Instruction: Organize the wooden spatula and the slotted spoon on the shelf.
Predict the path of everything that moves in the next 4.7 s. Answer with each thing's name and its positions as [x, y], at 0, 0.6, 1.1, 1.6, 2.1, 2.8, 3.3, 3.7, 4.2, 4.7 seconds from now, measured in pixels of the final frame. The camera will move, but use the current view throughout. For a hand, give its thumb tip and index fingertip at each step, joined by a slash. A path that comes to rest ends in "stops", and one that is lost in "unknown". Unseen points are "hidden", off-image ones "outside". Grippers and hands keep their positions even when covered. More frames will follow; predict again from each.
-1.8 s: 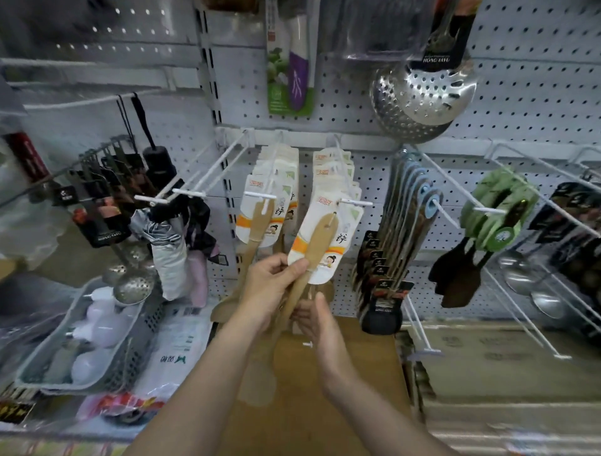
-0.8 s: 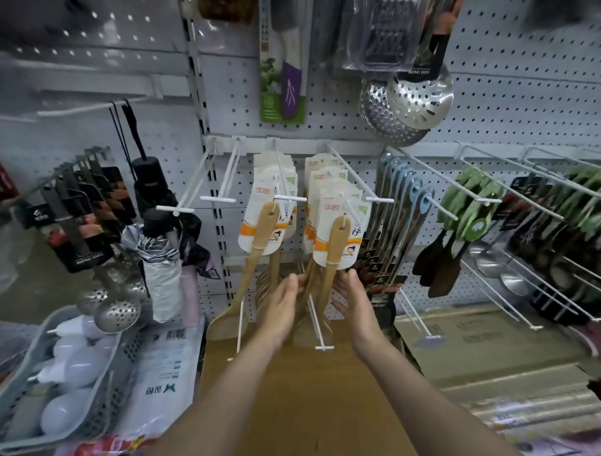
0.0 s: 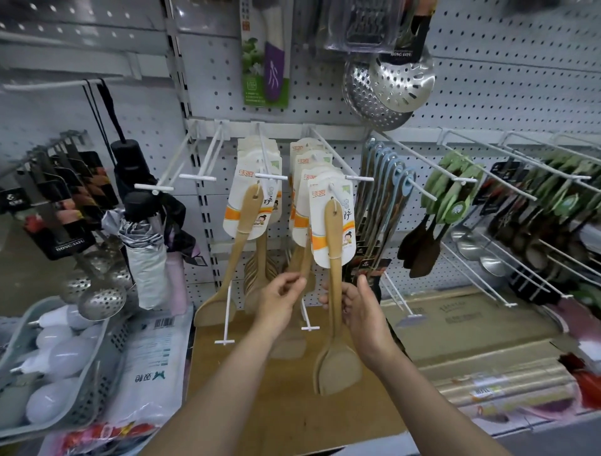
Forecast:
bunch of wooden spatulas with white cards: [335, 287] [334, 310] [342, 312] [335, 311] [339, 307] [336, 308] [333, 315] [332, 312] [332, 304] [332, 298]
wooden spatula with white card: [304, 268] [297, 303] [318, 305] [323, 312] hidden hidden hidden hidden hidden hidden
wooden spatula with white card: hidden hidden hidden [299, 249] [299, 249] [294, 280] [306, 304] [320, 310] [321, 308] hidden
left hand: [304, 281]/[303, 276] [302, 295]/[304, 298] [321, 306]/[322, 306] [279, 282]/[295, 285] [289, 267]/[290, 266] [295, 289]/[294, 290] [308, 311]/[305, 309] [319, 319]/[319, 314] [304, 306]/[312, 304] [285, 264]/[282, 258]
right hand: [360, 273]/[325, 286] [356, 298]/[320, 303] [361, 306]/[327, 309] [339, 310]/[317, 315] [342, 311]/[323, 313] [338, 310]/[320, 313] [336, 314]/[314, 316] [334, 316]/[320, 315] [335, 306]/[317, 312] [333, 306]/[314, 311]

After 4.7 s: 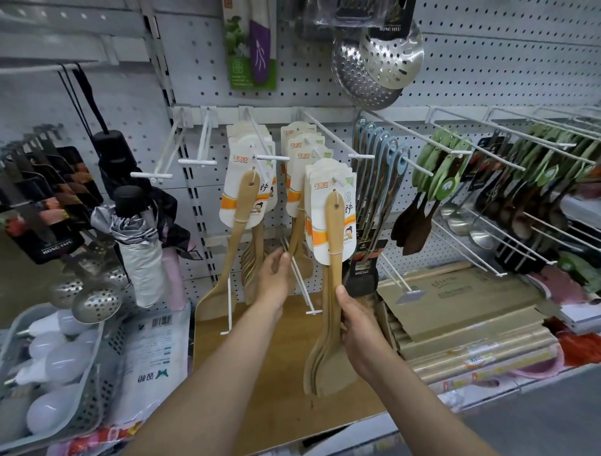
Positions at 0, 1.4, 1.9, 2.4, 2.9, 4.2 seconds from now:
bunch of wooden spatulas with white cards: [334, 280] [346, 296] [347, 285] [335, 270] [320, 242] [330, 233]
wooden spatula with white card: [296, 235] [319, 287] [336, 289] hidden hidden hidden
left hand: [285, 251]/[280, 246] [320, 297]/[316, 296] [331, 295]/[336, 291] [318, 278]/[322, 271] [297, 205]/[299, 204] [290, 138]/[311, 138]
right hand: [337, 287]/[318, 295] [349, 293]/[325, 299] [349, 287]/[330, 292] [338, 277]/[319, 284] [361, 230]/[350, 226] [354, 148]/[325, 155]

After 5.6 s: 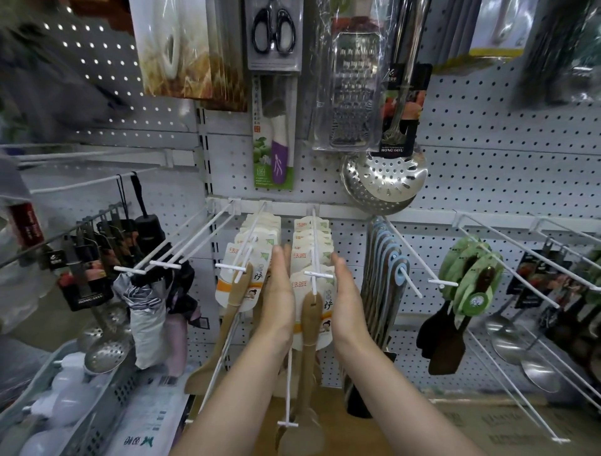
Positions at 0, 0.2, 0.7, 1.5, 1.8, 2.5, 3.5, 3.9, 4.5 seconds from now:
bunch of wooden spatulas with white cards: [309, 348] [309, 345] [309, 334] [307, 336] [308, 332] [307, 334] [309, 339] [305, 337] [310, 339]
left hand: [280, 245]/[306, 241] [270, 271]/[286, 255] [280, 262]/[301, 253] [267, 287]/[287, 267] [268, 289]/[287, 265] [264, 281]/[289, 263] [286, 215]/[307, 216] [290, 213]/[313, 221] [286, 216]/[304, 221]
right hand: [336, 259]/[315, 252] [341, 270]/[330, 254] [332, 263]/[318, 252] [331, 281]/[324, 262] [335, 286]/[335, 263] [337, 288]/[336, 263] [331, 220]/[319, 226] [331, 219]/[309, 228] [340, 228]/[326, 230]

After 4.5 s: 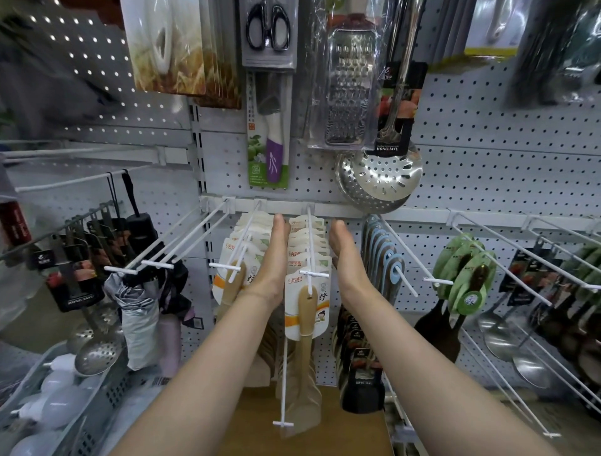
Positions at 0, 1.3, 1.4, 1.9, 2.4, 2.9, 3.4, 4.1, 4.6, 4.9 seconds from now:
wooden spatula with white card: [231, 291] [231, 291] [231, 291] [231, 291] [231, 291] [231, 291] [215, 322] [188, 347] [197, 355] [174, 356]
left hand: [281, 214]/[299, 220] [279, 223]/[309, 236] [281, 220]/[312, 229] [279, 236]/[312, 238] [281, 248]/[318, 253] [205, 289]/[237, 292] [196, 305]/[216, 311] [207, 310]/[214, 310] [230, 291]/[231, 295] [225, 286]/[222, 292]
right hand: [335, 227]/[321, 228] [327, 234]/[308, 233] [326, 232]/[308, 232] [326, 238]/[316, 232] [328, 254]/[330, 238] [296, 324]/[289, 307] [229, 324]/[232, 331] [201, 348]/[184, 357] [210, 356]/[194, 372] [189, 354]/[170, 373]

